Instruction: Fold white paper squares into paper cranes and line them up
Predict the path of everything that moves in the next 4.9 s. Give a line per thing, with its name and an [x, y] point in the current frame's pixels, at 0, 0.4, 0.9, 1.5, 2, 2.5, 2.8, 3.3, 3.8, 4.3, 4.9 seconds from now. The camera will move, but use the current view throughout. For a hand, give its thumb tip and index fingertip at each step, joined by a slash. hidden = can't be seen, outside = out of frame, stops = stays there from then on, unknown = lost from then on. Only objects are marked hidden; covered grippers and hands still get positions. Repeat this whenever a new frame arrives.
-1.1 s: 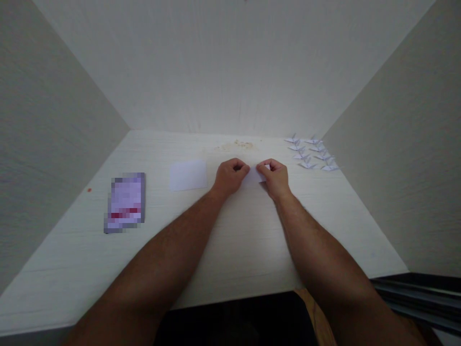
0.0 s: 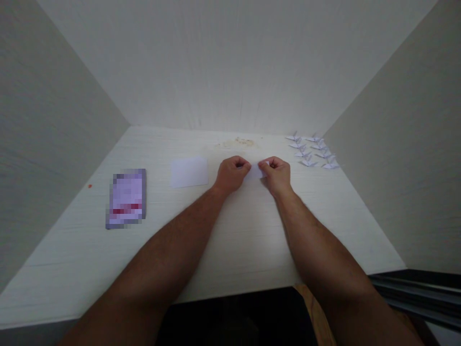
left hand: [248, 165]/[246, 169] [244, 157]/[243, 159] [247, 161]/[246, 157] [245, 159]/[245, 159] [246, 163]/[246, 161] [248, 165]/[245, 166] [247, 164]/[246, 166] [248, 166]/[247, 167] [248, 165]/[247, 167] [244, 162]/[243, 166] [243, 160]/[243, 162]
right hand: [260, 162]/[262, 165] [264, 159]/[268, 163] [261, 168]/[258, 160] [252, 177]/[252, 171] [252, 167]/[256, 167] [255, 165]/[259, 166] [254, 165]/[258, 166] [254, 165]/[257, 167] [254, 165]/[257, 167] [251, 166]/[256, 170] [249, 166]/[251, 164]

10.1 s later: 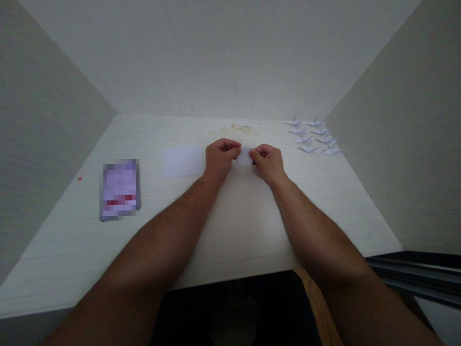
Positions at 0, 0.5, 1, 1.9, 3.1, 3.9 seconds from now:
right hand: [249, 150]/[253, 157] [246, 154]/[249, 160] [245, 157]/[247, 165] [248, 156]/[257, 165] [252, 151]/[255, 162] [247, 154]/[251, 159]

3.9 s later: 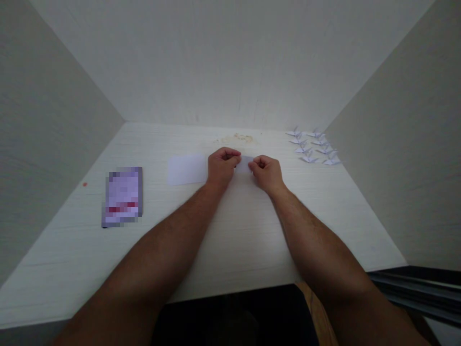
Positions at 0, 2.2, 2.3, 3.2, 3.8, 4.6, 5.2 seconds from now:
white paper square being folded into a crane: [245, 164] [248, 157] [247, 158] [251, 170] [253, 172] [254, 176] [249, 176]
left hand: [241, 158]/[239, 155] [239, 158]/[243, 149] [239, 160]/[243, 151] [246, 163]/[247, 164] [248, 165]/[248, 169] [251, 169]/[249, 174] [247, 166]/[244, 169]

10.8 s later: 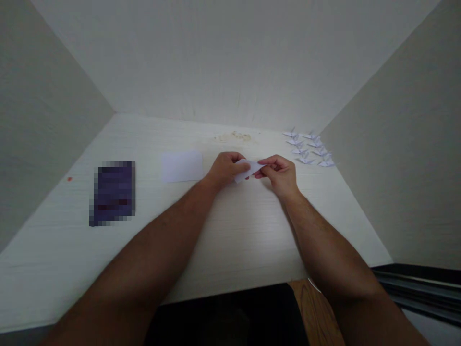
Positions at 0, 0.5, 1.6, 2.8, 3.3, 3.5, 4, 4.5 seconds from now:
left hand: [251, 166]/[248, 167] [253, 170]/[252, 170] [196, 150]/[182, 140] [255, 169]/[249, 173] [248, 166]/[245, 169] [248, 165]/[244, 167] [249, 167]/[245, 169] [251, 169]/[247, 169]
right hand: [261, 167]/[261, 164] [257, 167]/[259, 168] [257, 168]/[260, 171] [253, 168]/[257, 172] [253, 167]/[258, 171] [257, 166]/[262, 169] [253, 167]/[256, 170] [252, 169]/[256, 174]

